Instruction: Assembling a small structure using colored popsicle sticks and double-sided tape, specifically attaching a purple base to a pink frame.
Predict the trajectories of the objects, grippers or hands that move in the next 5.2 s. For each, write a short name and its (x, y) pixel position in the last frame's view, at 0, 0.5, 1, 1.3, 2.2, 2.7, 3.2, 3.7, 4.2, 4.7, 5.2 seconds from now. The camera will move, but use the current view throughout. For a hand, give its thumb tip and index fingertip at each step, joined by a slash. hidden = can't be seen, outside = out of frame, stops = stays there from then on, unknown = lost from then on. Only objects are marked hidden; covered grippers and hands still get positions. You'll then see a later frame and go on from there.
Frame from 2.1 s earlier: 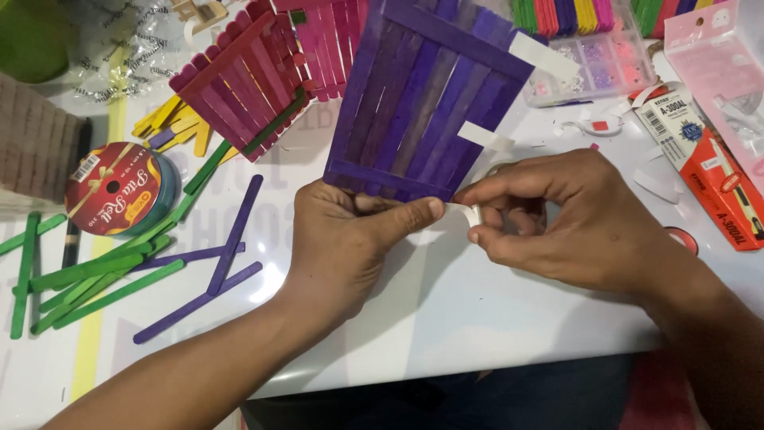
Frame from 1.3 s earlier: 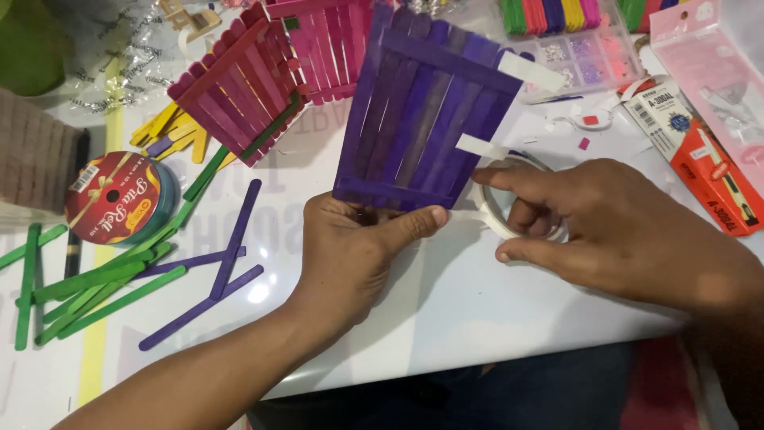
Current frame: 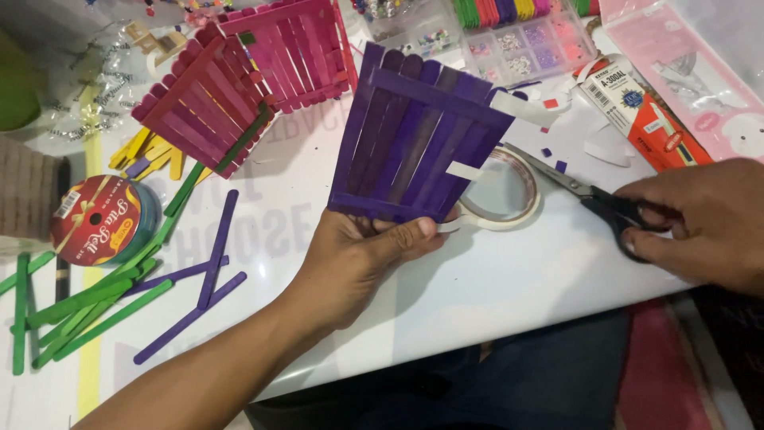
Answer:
purple popsicle-stick panel: (415, 137) (399, 121) (376, 121) (369, 122) (352, 121) (373, 110) (423, 128) (433, 121) (482, 112) (498, 128) (497, 103)
roll of white double-sided tape: (497, 188) (497, 188) (496, 188) (493, 194) (466, 197) (462, 192) stops
black-handled scissors: (593, 199) (664, 322) (485, 335) (470, 331) (469, 317) (504, 335) (599, 218) (604, 227) (612, 241) (624, 263) (624, 263)
left hand: (433, 227)/(441, 193) (424, 208)/(440, 180) (416, 209)/(434, 185) (411, 210)/(432, 197) (399, 212)/(428, 205) (402, 210)/(431, 195) (426, 221)/(426, 212) (423, 222)/(423, 198) (438, 232)/(436, 197) (443, 256)/(457, 218) (446, 247)/(432, 192)
right hand: (633, 238)/(623, 199) (647, 313)/(611, 323) (491, 371)/(454, 374) (467, 407)/(439, 359) (448, 397)/(442, 355) (501, 355)/(494, 320) (647, 275)/(636, 208) (488, 182)/(499, 189) (522, 162)/(529, 163) (533, 179)/(541, 169) (530, 180)/(538, 178)

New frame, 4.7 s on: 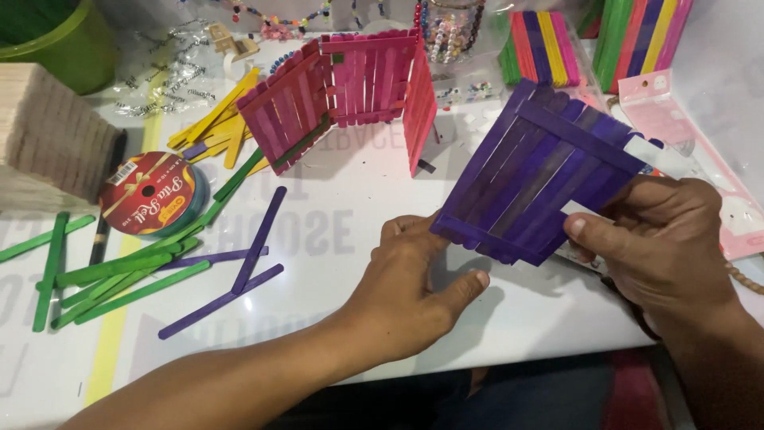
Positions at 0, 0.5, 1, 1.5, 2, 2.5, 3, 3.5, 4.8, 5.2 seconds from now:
purple popsicle-stick panel: (540, 173) (548, 151) (469, 280) (438, 254) (401, 270) (416, 273) (416, 273) (416, 273) (393, 289) (404, 307)
roll of white double-sided tape: (516, 219) (516, 219) (516, 219) (516, 219) (499, 193) (489, 200) (462, 218) (485, 207) (505, 187) (487, 210)
left hand: (481, 276)/(492, 245) (494, 266)/(483, 217) (449, 259)/(455, 253) (409, 229)/(401, 209) (369, 251)/(348, 230) (462, 242)/(458, 185) (433, 192)/(422, 151) (434, 193)/(425, 161) (410, 265)/(416, 222) (409, 252)/(415, 264)
right hand: (563, 221)/(570, 214) (563, 221)/(571, 221) (622, 279)/(577, 218) (495, 260)/(484, 207) (508, 232)/(503, 223) (520, 243)/(512, 237) (477, 245)/(487, 233) (466, 219)/(447, 196) (464, 213)/(469, 209) (457, 242)/(463, 239)

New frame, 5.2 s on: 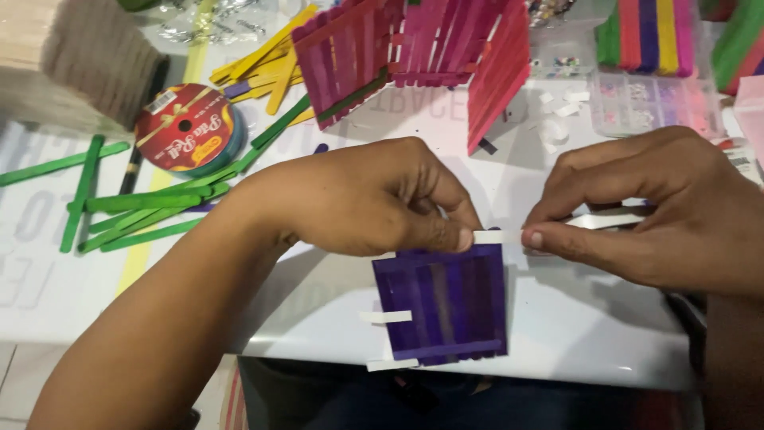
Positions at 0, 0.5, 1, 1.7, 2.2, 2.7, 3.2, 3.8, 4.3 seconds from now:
purple popsicle-stick panel: (442, 301) (406, 393) (456, 390) (474, 253) (499, 64) (659, 97) (559, 226) (476, 154) (489, 65)
roll of white double-sided tape: (609, 219) (596, 225) (612, 214) (628, 195) (645, 140) (677, 189) (629, 216) (640, 158) (709, 56)
left hand: (464, 244)/(466, 258) (451, 338)/(471, 260) outside (445, 416)/(465, 409) (460, 161)/(415, 128) (532, 233)/(491, 169) (547, 226)/(524, 163) (485, 142)/(467, 119) (526, 61)/(501, 55)
right hand: (522, 242)/(530, 240) (521, 237)/(531, 244) (553, 196)/(558, 197) (561, 173)/(580, 178) (674, 98)/(654, 75) (715, 117)/(736, 142) (566, 215)/(575, 183) (673, 112)/(657, 124) (648, 50)/(656, 50)

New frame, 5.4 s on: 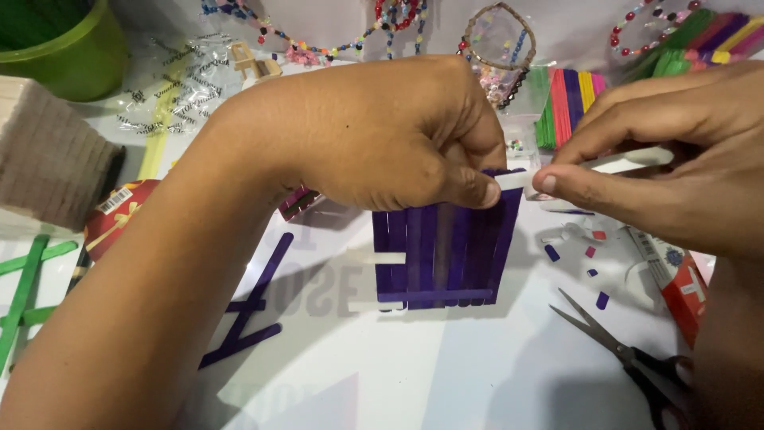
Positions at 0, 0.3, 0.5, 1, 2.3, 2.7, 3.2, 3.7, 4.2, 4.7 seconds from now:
purple popsicle-stick panel: (444, 241) (452, 230) (453, 238) (474, 234) (452, 260) (449, 339) (436, 353) (446, 357) stops
roll of white double-sided tape: (609, 167) (613, 164) (625, 165) (633, 163) (616, 195) (618, 265) (564, 279) (534, 257) (531, 252) (513, 254)
left hand: (485, 198)/(423, 193) (482, 179)/(435, 171) (494, 183)/(457, 196) (519, 182)/(479, 205) (495, 205)/(465, 216) (492, 273)/(497, 271) (464, 301)/(481, 271) (477, 311)/(494, 280) (491, 308)/(514, 282) (479, 296)/(510, 274)
right hand: (520, 166)/(546, 176) (522, 160)/(555, 175) (518, 155)/(560, 172) (530, 150)/(579, 159) (554, 216)/(541, 180) (593, 287)/(545, 237) (547, 291)/(541, 261) (543, 301)/(529, 274) (535, 299)/(527, 273) (513, 404)/(531, 351)

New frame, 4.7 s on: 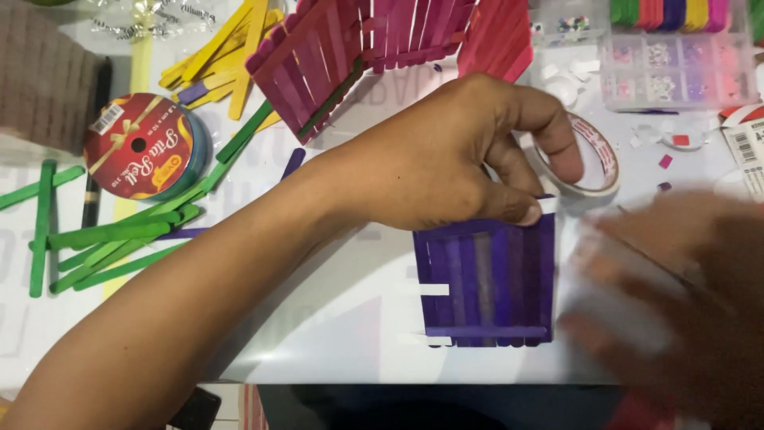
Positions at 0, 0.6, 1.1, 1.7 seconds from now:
purple popsicle-stick panel: (487, 277) (492, 286) (487, 293) (490, 304)
roll of white double-sided tape: (575, 155) (552, 175) (547, 181) (554, 205)
left hand: (525, 211)/(570, 182) (542, 232)/(583, 192) (533, 236)/(572, 179) (529, 238)/(565, 180)
right hand: (556, 329)/(581, 274) (523, 371)/(552, 329) (483, 399)/(497, 386) (487, 393)/(481, 406)

